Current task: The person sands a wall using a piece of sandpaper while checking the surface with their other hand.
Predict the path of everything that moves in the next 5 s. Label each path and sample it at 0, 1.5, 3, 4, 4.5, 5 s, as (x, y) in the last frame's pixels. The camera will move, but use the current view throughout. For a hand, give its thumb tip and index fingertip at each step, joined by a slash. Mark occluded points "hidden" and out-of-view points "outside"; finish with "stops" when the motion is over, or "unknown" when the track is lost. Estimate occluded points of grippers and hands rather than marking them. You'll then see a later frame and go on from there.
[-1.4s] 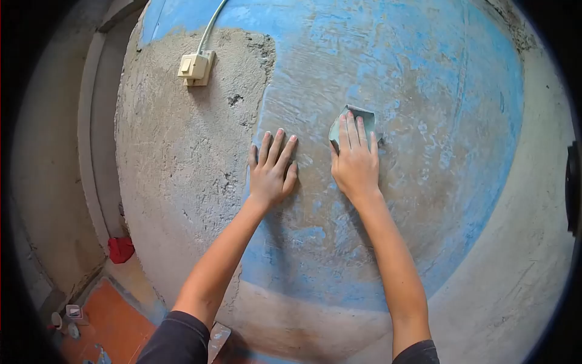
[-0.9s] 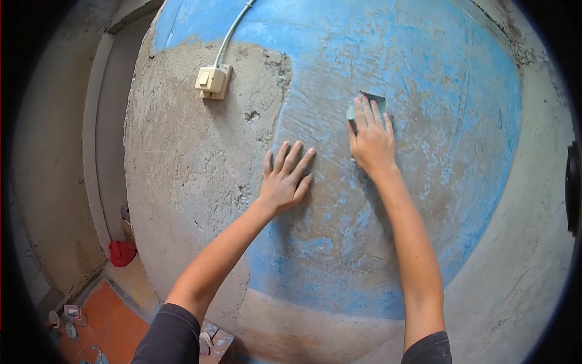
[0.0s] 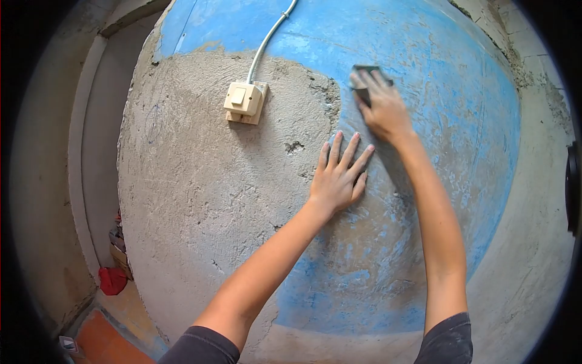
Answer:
folded pale blue-green sandpaper: (368, 85) (453, 138) (418, 153) (394, 234) (385, 211) (352, 196)
right hand: (356, 94)/(356, 72) (444, 149)/(451, 126) (405, 181)/(411, 148) (384, 251)/(394, 221) (377, 229)/(383, 198) (345, 226)/(341, 191)

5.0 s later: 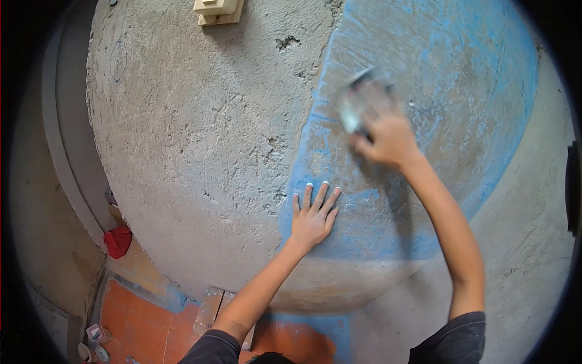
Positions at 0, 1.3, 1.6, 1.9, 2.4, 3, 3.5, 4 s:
folded pale blue-green sandpaper: (363, 101) (405, 239) (428, 239) (452, 230) (437, 241) (454, 214) (397, 217) (377, 244)
left hand: (335, 210)/(335, 189) (363, 239)/(347, 217) (413, 236)/(406, 215) (428, 236)/(427, 219) (415, 236)/(416, 223) (388, 232)/(388, 215) (330, 229)/(329, 210) (343, 234)/(341, 213)
right hand: (354, 137)/(349, 94) (383, 245)/(404, 231) (417, 240)/(435, 228) (438, 228)/(453, 221) (424, 242)/(437, 233) (439, 216)/(454, 209) (373, 222)/(395, 208) (357, 240)/(378, 235)

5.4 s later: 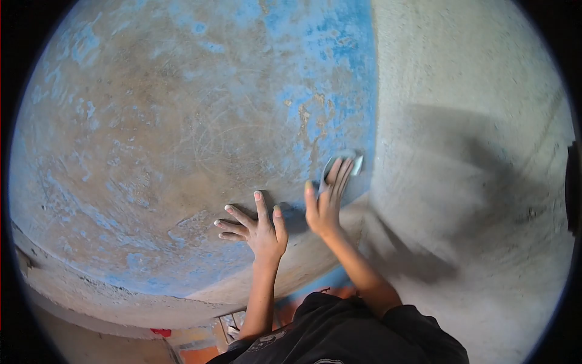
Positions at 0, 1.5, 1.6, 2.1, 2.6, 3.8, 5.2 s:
folded pale blue-green sandpaper: (340, 171) (225, 246) (227, 247) (230, 257) (187, 271) (191, 263) (171, 288)
left hand: (277, 211)/(257, 192) (250, 230)/(208, 252) (245, 236)/(212, 253) (246, 242)/(224, 258) (197, 251)/(180, 267) (210, 249)/(185, 261) (178, 280)/(159, 282)
right hand: (306, 187)/(339, 160) (229, 215)/(212, 198) (227, 218)/(210, 206) (235, 226)/(220, 218) (239, 227)/(223, 222) (216, 235)/(200, 222) (192, 250)/(179, 235)

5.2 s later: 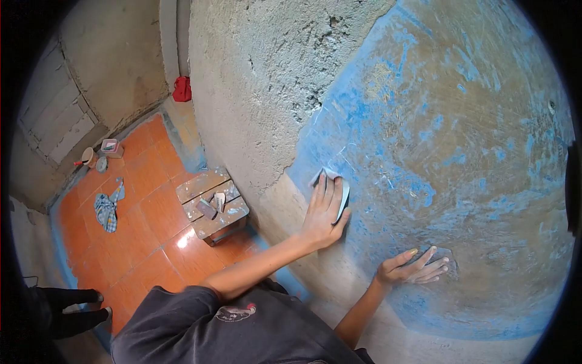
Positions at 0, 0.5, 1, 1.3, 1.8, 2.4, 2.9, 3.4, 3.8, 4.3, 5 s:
folded pale blue-green sandpaper: (331, 191) (333, 187) (345, 166) (342, 196) (354, 147) (386, 208) (386, 215) (383, 281) (399, 294) (417, 311) (413, 313)
left hand: (348, 205)/(336, 171) (352, 203)/(336, 169) (362, 194)/(349, 155) (355, 218)/(347, 183) (376, 188)/(361, 144) (377, 261)/(400, 209) (343, 245)/(381, 230) (380, 228)/(404, 215) (379, 231)/(406, 217) (385, 247)/(410, 229) (427, 298)/(445, 278)
right hand: (413, 252)/(434, 245) (412, 253)/(433, 248) (412, 253)/(432, 248) (411, 254)/(431, 249) (406, 255)/(425, 248) (377, 258)/(391, 244) (355, 212)/(375, 210) (370, 253)/(386, 272) (398, 275)/(404, 293) (411, 291)/(420, 308) (400, 298)/(421, 309)

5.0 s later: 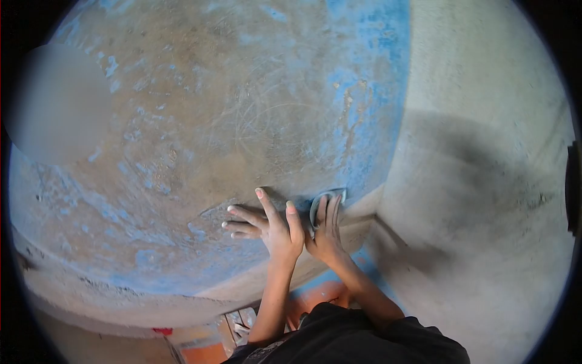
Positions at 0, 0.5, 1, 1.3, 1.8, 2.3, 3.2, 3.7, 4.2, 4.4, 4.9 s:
folded pale blue-green sandpaper: (327, 206) (335, 191) (321, 187) (298, 198) (227, 244) (191, 273) (202, 255) (303, 192) (354, 172) (358, 162) (282, 170)
left hand: (289, 207)/(258, 188) (289, 208)/(265, 193) (271, 234)/(248, 222) (242, 247)/(218, 237) (175, 277)/(157, 265) (162, 294)/(148, 281) (178, 282)/(154, 273) (221, 259)/(185, 252) (294, 216)/(242, 215) (292, 211)/(243, 216) (252, 241)/(226, 228)
right hand: (300, 226)/(324, 195) (315, 213)/(332, 180) (293, 217)/(313, 173) (272, 232)/(290, 191) (212, 263)/(211, 237) (191, 290)/(177, 271) (203, 275)/(184, 254) (275, 214)/(287, 184) (326, 186)/(342, 159) (334, 178)/(343, 149) (266, 209)/(248, 174)

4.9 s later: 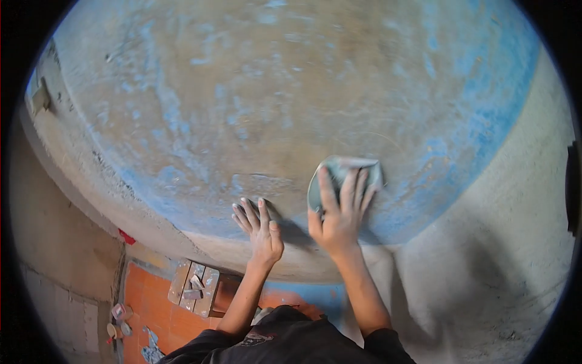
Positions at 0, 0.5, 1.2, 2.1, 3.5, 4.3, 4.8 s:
folded pale blue-green sandpaper: (345, 185) (234, 173) (193, 221) (175, 198) (346, 234) (385, 229) (409, 211)
left hand: (274, 223)/(260, 199) (193, 212)/(188, 188) (138, 225)/(146, 205) (130, 221)/(143, 196) (224, 235)/(218, 207) (348, 242)/(341, 208) (342, 230)/(335, 205)
right hand: (309, 207)/(318, 170) (224, 199)/(205, 165) (192, 238)/(181, 215) (168, 208)/(168, 186) (322, 224)/(352, 225) (356, 230)/(383, 214) (377, 213)/(408, 195)

